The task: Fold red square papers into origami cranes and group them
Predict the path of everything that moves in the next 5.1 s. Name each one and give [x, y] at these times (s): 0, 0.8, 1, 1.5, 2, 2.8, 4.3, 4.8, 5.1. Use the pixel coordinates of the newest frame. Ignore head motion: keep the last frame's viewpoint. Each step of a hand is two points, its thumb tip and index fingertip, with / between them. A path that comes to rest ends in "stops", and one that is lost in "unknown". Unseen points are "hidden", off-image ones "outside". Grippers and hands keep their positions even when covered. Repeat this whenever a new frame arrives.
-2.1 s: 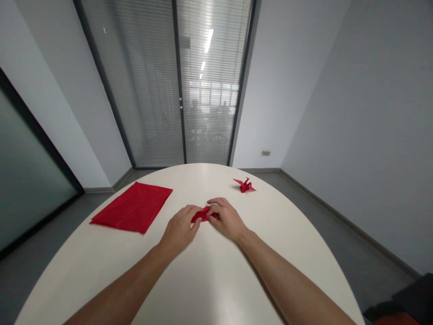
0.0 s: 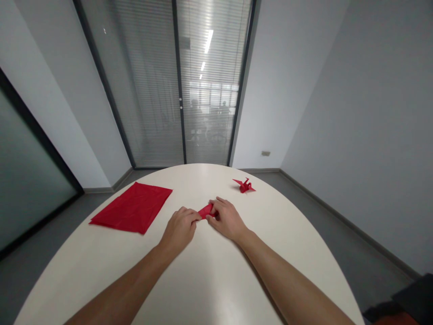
red origami paper crane: [205, 211] [204, 212] [204, 212] [203, 212] [202, 222] stops
left hand: [194, 220]/[203, 220] [187, 218]/[193, 220] [186, 218]/[191, 221] [195, 225]/[198, 212] [195, 221]/[198, 211] [197, 223]/[203, 212] [198, 225]/[204, 223] [199, 222]/[200, 220] [199, 222]/[199, 215]
right hand: [209, 216]/[212, 217] [211, 216]/[207, 219] [210, 216]/[207, 216] [208, 217]/[206, 219] [215, 222]/[198, 216] [205, 215]/[202, 209] [214, 219]/[204, 220] [208, 219]/[208, 216] [207, 217]/[208, 217]

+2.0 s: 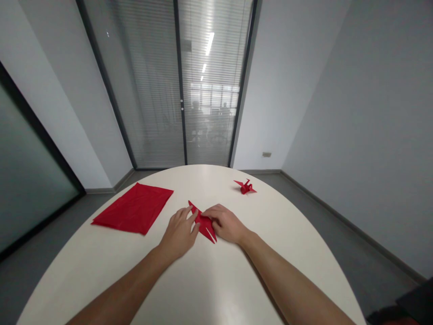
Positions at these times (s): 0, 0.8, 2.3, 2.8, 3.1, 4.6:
left hand: [196, 223]/[199, 212] [199, 225]/[204, 213] [199, 226]/[205, 225] [200, 224]/[201, 221] [200, 223]/[200, 217] [194, 222]/[200, 222]
right hand: [216, 223]/[199, 217] [207, 217]/[203, 210] [215, 221]/[205, 222] [209, 221]/[209, 217] [208, 219]/[209, 219] [210, 221]/[205, 221]

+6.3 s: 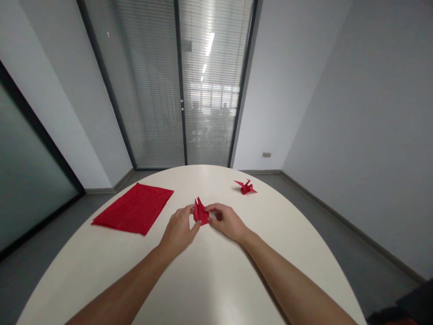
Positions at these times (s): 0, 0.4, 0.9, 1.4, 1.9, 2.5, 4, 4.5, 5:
left hand: [197, 221]/[197, 207] [197, 219]/[197, 200] [200, 218]/[197, 202] [200, 217]/[201, 211] [200, 217]/[200, 212] [200, 216]/[205, 210] [201, 216]/[204, 209] [200, 213]/[196, 205] [201, 212]/[199, 213]
right hand: [210, 220]/[205, 211] [207, 220]/[204, 202] [207, 217]/[204, 207] [207, 213]/[210, 209] [205, 215]/[210, 211] [206, 214]/[203, 211] [207, 214]/[202, 208] [207, 211]/[203, 210] [207, 212]/[206, 209]

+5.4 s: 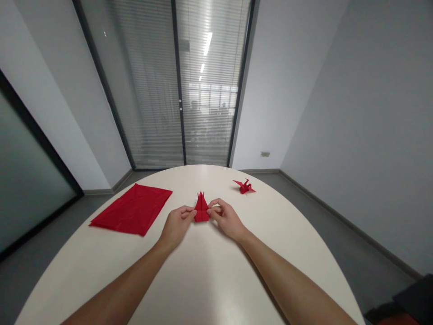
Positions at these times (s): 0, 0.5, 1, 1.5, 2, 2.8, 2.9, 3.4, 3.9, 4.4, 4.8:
red origami paper crane: [202, 209] [202, 210] [202, 213] [202, 211] [201, 212] [203, 214] [203, 214] [203, 216] [205, 220] [205, 223] [204, 223]
left hand: [199, 211]/[198, 212] [197, 213]/[198, 212] [199, 213]/[198, 212] [199, 213]/[197, 206] [199, 213]/[198, 212] [198, 211]/[198, 211] [198, 211]/[198, 212] [197, 209]/[198, 213] [202, 216]/[203, 215] [202, 218]/[206, 217] [202, 218]/[205, 218]

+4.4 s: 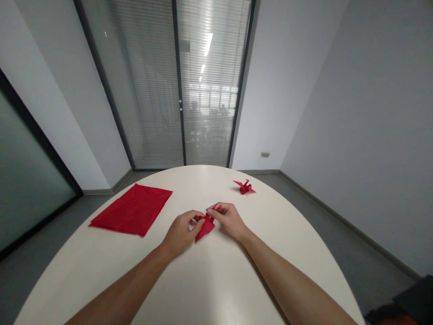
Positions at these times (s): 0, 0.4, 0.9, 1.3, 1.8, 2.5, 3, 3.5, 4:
right hand: [208, 210]/[208, 214] [211, 204]/[211, 210] [209, 211]/[209, 211] [210, 208]/[210, 211] [213, 204]/[212, 208] [214, 205]/[214, 203] [211, 209]/[212, 209] [212, 209]/[212, 203] [212, 207]/[210, 209]

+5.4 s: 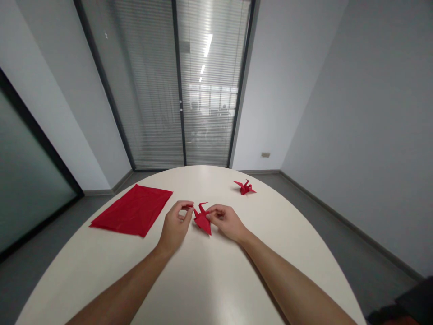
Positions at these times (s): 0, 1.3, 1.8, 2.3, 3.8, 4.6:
red origami paper crane: [202, 221] [202, 221] [202, 221] [201, 222] [203, 216] [224, 200]
left hand: [192, 208]/[192, 203] [193, 206]/[186, 206] [194, 206]/[186, 205] [193, 206]/[182, 209] [198, 220]/[198, 219] [200, 223]/[202, 212]
right hand: [206, 215]/[204, 215] [206, 216]/[204, 215] [206, 217]/[204, 215] [205, 218]/[204, 217] [207, 218]/[202, 221] [227, 204]/[227, 202]

